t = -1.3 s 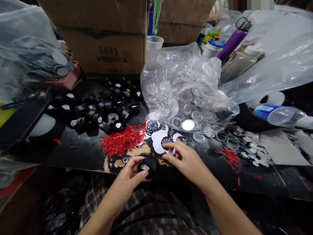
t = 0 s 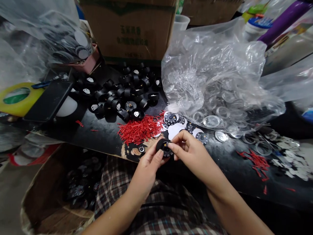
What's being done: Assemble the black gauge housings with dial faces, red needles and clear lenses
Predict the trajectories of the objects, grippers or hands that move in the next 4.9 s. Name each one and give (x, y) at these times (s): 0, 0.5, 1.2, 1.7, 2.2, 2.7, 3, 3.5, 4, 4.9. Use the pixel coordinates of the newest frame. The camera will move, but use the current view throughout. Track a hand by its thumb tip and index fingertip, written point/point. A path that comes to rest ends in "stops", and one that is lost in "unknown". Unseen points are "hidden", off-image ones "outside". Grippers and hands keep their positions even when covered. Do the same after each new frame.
black gauge housing: (164, 149) (163, 154) (146, 149) (145, 147) (155, 144) (156, 149) (156, 146) (159, 145) (166, 147) (157, 156)
round dial face: (167, 150) (164, 155) (147, 150) (145, 147) (155, 145) (156, 146) (157, 146) (160, 145) (166, 147) hidden
red gauge needle: hidden hidden hidden (156, 146) (156, 147) (158, 149) (159, 150) (160, 144) (167, 147) hidden
clear round lens: hidden hidden hidden hidden hidden hidden hidden hidden (212, 121) (158, 155)
left hand: (162, 150)/(163, 139) (167, 157)/(167, 146) (145, 150)/(146, 144) (143, 145)/(143, 137) (158, 148)/(158, 138) (156, 154)/(158, 142) (158, 149)/(159, 139) (157, 146)/(157, 138) (162, 144)/(166, 139) (162, 160)/(162, 143)
right hand: (169, 144)/(173, 146) (170, 152)/(169, 148) (160, 133)/(161, 135) (158, 148)/(160, 150) (162, 147)/(163, 153) (162, 151)/(166, 161) (163, 151)/(165, 155) (166, 145)/(165, 149) (213, 122)/(211, 117) (159, 138)/(159, 152)

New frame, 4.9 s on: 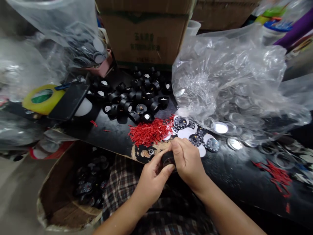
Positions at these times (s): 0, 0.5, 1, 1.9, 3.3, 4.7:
black gauge housing: (109, 110) (109, 110) (96, 109) (175, 151) (156, 153) (155, 151)
round dial face: (195, 140) (195, 140) (195, 140) (178, 152) (156, 153) (156, 152)
left hand: (174, 164)/(173, 147) (101, 136)/(99, 125) (105, 113)/(103, 106) (173, 152)/(175, 142) (157, 153)/(157, 147) (157, 151)/(156, 143)
right hand: (171, 142)/(170, 156) (152, 160)/(153, 167) (192, 149)/(190, 145) (182, 147)/(180, 145) (174, 140)/(175, 144) (174, 139)/(173, 142)

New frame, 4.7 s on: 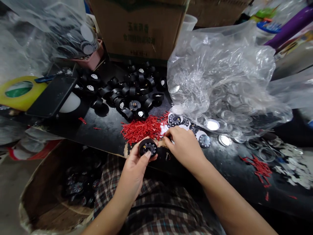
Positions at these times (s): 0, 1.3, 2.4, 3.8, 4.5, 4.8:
black gauge housing: (148, 149) (158, 145) (163, 148) (161, 148) (133, 170) hidden
round dial face: (149, 149) (159, 145) hidden (161, 148) hidden hidden
red gauge needle: (162, 137) (160, 147) hidden (160, 148) hidden hidden
clear round lens: hidden hidden hidden (161, 146) (134, 171) hidden
left hand: (150, 149)/(149, 141) (162, 149)/(162, 139) (162, 151)/(161, 139) (162, 147)/(164, 138) (130, 171)/(132, 156) (111, 144)/(110, 129)
right hand: (167, 136)/(166, 139) (165, 148)/(166, 154) (166, 149)/(164, 152) (171, 147)/(165, 144) (165, 144)/(162, 151) (150, 152)/(151, 161)

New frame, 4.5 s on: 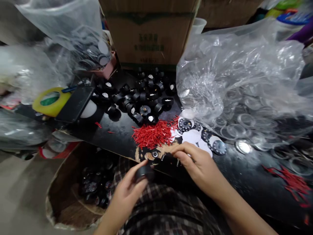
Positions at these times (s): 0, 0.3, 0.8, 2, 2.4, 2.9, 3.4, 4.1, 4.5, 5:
black gauge housing: hidden hidden (122, 122) (173, 150) (177, 152) (176, 159) (155, 152) (156, 146) (168, 148) (168, 152)
round dial face: hidden hidden hidden (177, 151) (180, 155) (167, 153) (155, 152) (156, 146) (169, 148) (171, 148)
left hand: (142, 175)/(142, 160) (123, 147)/(123, 133) (127, 125)/(122, 118) (170, 151)/(170, 139) (176, 155)/(176, 142) (178, 167)/(180, 153) (156, 151)/(157, 144) (159, 147)/(155, 134) (170, 152)/(170, 141) (169, 156)/(169, 145)
right hand: (176, 149)/(173, 155) (162, 157)/(162, 165) (190, 150)/(189, 146) (184, 146)/(179, 144) (185, 149)/(183, 148) (182, 160)/(183, 157) (174, 136)/(174, 138) (175, 152)/(176, 155) (175, 151)/(175, 157) (175, 156)/(178, 166)

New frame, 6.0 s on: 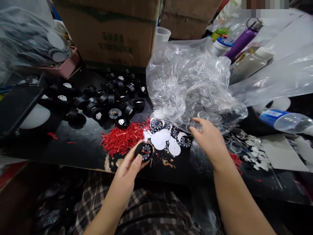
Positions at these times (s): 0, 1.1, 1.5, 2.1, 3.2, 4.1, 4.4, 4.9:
black gauge housing: (144, 152) (121, 180) hidden hidden hidden hidden hidden hidden
black gauge housing: (76, 119) (76, 119) (76, 119) (129, 169) (137, 154) (147, 167) (132, 162) (129, 155)
round dial face: hidden hidden hidden hidden (145, 153) (146, 169) (130, 163) (125, 156)
clear round lens: (195, 127) (122, 181) hidden hidden hidden hidden hidden hidden
left hand: (141, 154)/(143, 143) (117, 181)/(120, 166) (57, 148)/(56, 137) (131, 175)/(131, 153) (125, 151)/(133, 144) (147, 167)/(149, 156) (130, 162)/(132, 154) (126, 156)/(127, 149)
right hand: (188, 129)/(187, 123) (140, 156)/(139, 163) (128, 171)/(128, 176) (144, 162)/(129, 155) (147, 156)/(143, 147) (150, 163)/(149, 160) (145, 149)/(146, 152) (141, 153)/(142, 156)

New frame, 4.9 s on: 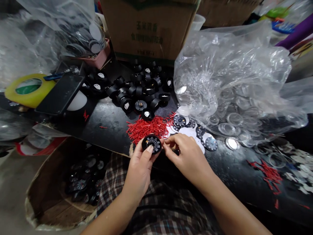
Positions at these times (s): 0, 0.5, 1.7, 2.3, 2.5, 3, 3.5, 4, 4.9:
black gauge housing: (152, 145) (161, 145) (162, 148) (166, 147) (168, 147) (170, 152) (167, 161) hidden hidden
black gauge housing: (147, 115) (147, 115) (147, 115) (147, 115) (147, 115) (147, 115) (147, 115) (147, 115) (161, 151)
round dial face: (153, 145) (162, 145) hidden (169, 147) (171, 147) (171, 152) hidden hidden hidden
red gauge needle: (163, 144) (163, 147) hidden (169, 147) (171, 147) (170, 152) hidden hidden hidden
clear round lens: hidden hidden hidden (232, 129) (209, 131) (172, 151) (168, 161) hidden hidden
left hand: (154, 145)/(154, 139) (163, 147)/(162, 136) (164, 148)/(165, 140) (166, 147)/(165, 137) (167, 145)/(169, 139) (171, 150)/(173, 140) (166, 165)/(168, 150) (150, 126)/(141, 111) (159, 149)/(162, 142)
right hand: (166, 145)/(167, 148) (167, 148)/(166, 153) (172, 148)/(170, 152) (230, 129)/(227, 124) (217, 133)/(210, 126) (178, 144)/(169, 140) (169, 142)/(168, 155) (158, 153)/(157, 160) (186, 141)/(187, 131)

